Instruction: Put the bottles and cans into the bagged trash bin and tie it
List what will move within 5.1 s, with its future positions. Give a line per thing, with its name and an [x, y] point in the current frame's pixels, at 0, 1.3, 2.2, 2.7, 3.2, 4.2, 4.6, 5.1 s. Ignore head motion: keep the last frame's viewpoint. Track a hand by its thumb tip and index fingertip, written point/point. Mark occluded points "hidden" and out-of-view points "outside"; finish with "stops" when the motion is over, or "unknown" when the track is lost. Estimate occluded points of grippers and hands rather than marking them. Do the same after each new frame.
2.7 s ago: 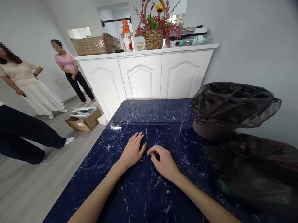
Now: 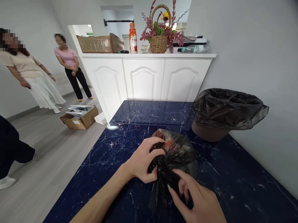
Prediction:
black plastic bag: [173, 162] [172, 152] [175, 155] [174, 160] [168, 164] [161, 171] [167, 176] [164, 176]
left hand: [156, 168]/[166, 155] [161, 153]/[164, 149] [164, 154]/[166, 152] [160, 160]/[157, 161] [139, 127]/[134, 134] [123, 135]/[115, 130] [157, 206]/[166, 190] [146, 186]/[146, 188]
right hand: [174, 187]/[171, 175] [172, 167]/[173, 165] [169, 173]/[173, 172] [175, 183]/[175, 189] [196, 202]/[194, 205] [187, 220]/[182, 207] [186, 188]/[187, 198] [189, 201]/outside

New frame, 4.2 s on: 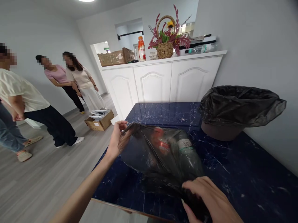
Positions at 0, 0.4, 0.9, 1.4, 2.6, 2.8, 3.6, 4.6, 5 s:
black plastic bag: [163, 158] [167, 161] [166, 161] [166, 157] [168, 153] stops
orange drink can: hidden hidden hidden hidden [157, 132] [157, 132] [157, 134] [111, 141] [113, 139]
left hand: [133, 128]/[127, 125] [157, 181]/[165, 170] [151, 169]/[151, 171] [152, 158]/[150, 145] [120, 130]/[109, 121] [125, 130]/[113, 120] [158, 139]/[157, 134] [115, 140]/[101, 129] [118, 137]/[104, 127]
right hand: [185, 198]/[179, 186] [182, 169]/[184, 180] [178, 172]/[192, 194] [186, 153]/[181, 157] [192, 140]/[189, 139] [192, 141]/[189, 138] [192, 141]/[190, 145] [194, 139]/[195, 142] [194, 138]/[197, 146]

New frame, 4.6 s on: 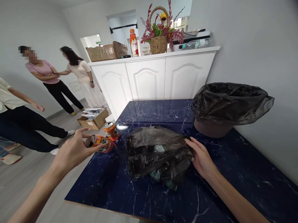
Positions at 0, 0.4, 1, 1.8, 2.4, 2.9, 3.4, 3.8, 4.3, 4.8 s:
black plastic bag: [159, 156] [159, 156] [161, 157] [155, 172] [156, 163] [158, 166] [155, 165] [155, 164] [157, 163] [162, 167]
clear water bottle with teal cap: hidden hidden hidden hidden hidden [108, 160] [96, 153] [89, 149] stops
left hand: [104, 143]/[89, 131] [108, 139]/[92, 129] [147, 152]/[148, 151] [152, 165]/[145, 180] [144, 157]/[136, 149] [96, 149]/[97, 145] unknown
right hand: [185, 140]/[186, 142] [185, 139]/[188, 146] [184, 143]/[185, 149] [176, 151]/[182, 159] [178, 148]/[179, 155] [181, 145]/[183, 150] [182, 145]/[183, 151] [181, 144]/[184, 151] [186, 145]/[188, 150] [194, 160]/[194, 168]

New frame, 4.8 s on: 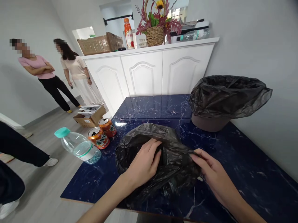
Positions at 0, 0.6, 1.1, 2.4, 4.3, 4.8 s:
black plastic bag: [158, 162] [162, 168] [157, 159] [160, 173] [166, 171] [176, 179]
clear water bottle with teal cap: hidden hidden [149, 159] [161, 144] [65, 171] [64, 169]
left hand: [160, 155]/[164, 145] [165, 170]/[166, 148] [150, 160]/[148, 144] [152, 136]/[146, 124] [61, 154]/[33, 141] [140, 174]/[131, 155]
right hand: [190, 154]/[190, 162] [186, 173]/[190, 161] [174, 149]/[178, 142] [179, 140]/[181, 136] [187, 137]/[188, 134] [208, 159]/[208, 165]

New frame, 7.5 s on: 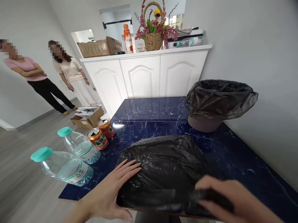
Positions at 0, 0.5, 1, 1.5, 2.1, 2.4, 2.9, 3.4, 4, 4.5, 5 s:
black plastic bag: [165, 175] [180, 157] [166, 158] [181, 158] [182, 156] [185, 156] [177, 162] [176, 159] [172, 159] [199, 147] [225, 147]
left hand: [132, 221]/[142, 169] [137, 157]/[137, 147] [134, 159]/[128, 164] [157, 178]/[153, 153] [176, 180]/[181, 156] [166, 165]/[170, 158] [166, 152]/[166, 152] [168, 167]/[174, 153] [148, 163]/[154, 155] [147, 162]/[150, 155] [149, 159]/[152, 154]
right hand: [197, 195]/[194, 199] [150, 162]/[149, 145] [174, 146]/[173, 135] [172, 154]/[168, 145] [174, 162]/[179, 146] [175, 186]/[173, 161] [183, 160]/[179, 163] [183, 152]/[177, 145] [166, 172]/[160, 157] [198, 154]/[191, 143] [213, 154]/[207, 142]

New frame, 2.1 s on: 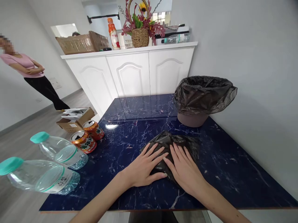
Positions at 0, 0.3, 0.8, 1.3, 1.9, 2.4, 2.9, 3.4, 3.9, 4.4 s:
black plastic bag: [171, 154] [174, 154] [166, 161] [165, 158] [161, 158] [188, 143] [210, 142] [209, 138] stops
left hand: [166, 178]/[170, 154] [156, 164]/[160, 157] [155, 152]/[155, 151] [158, 166]/[164, 152] [138, 164]/[144, 155] [137, 164]/[140, 156] [139, 160]/[142, 154] [144, 131]/[145, 132] [146, 138]/[144, 142] [148, 141]/[146, 143]
right hand: [164, 161]/[169, 144] [165, 185]/[162, 159] [172, 158]/[168, 161] [171, 150]/[166, 143] [156, 171]/[150, 156] [187, 150]/[181, 140] [200, 149]/[194, 138] [155, 131]/[153, 134] stops

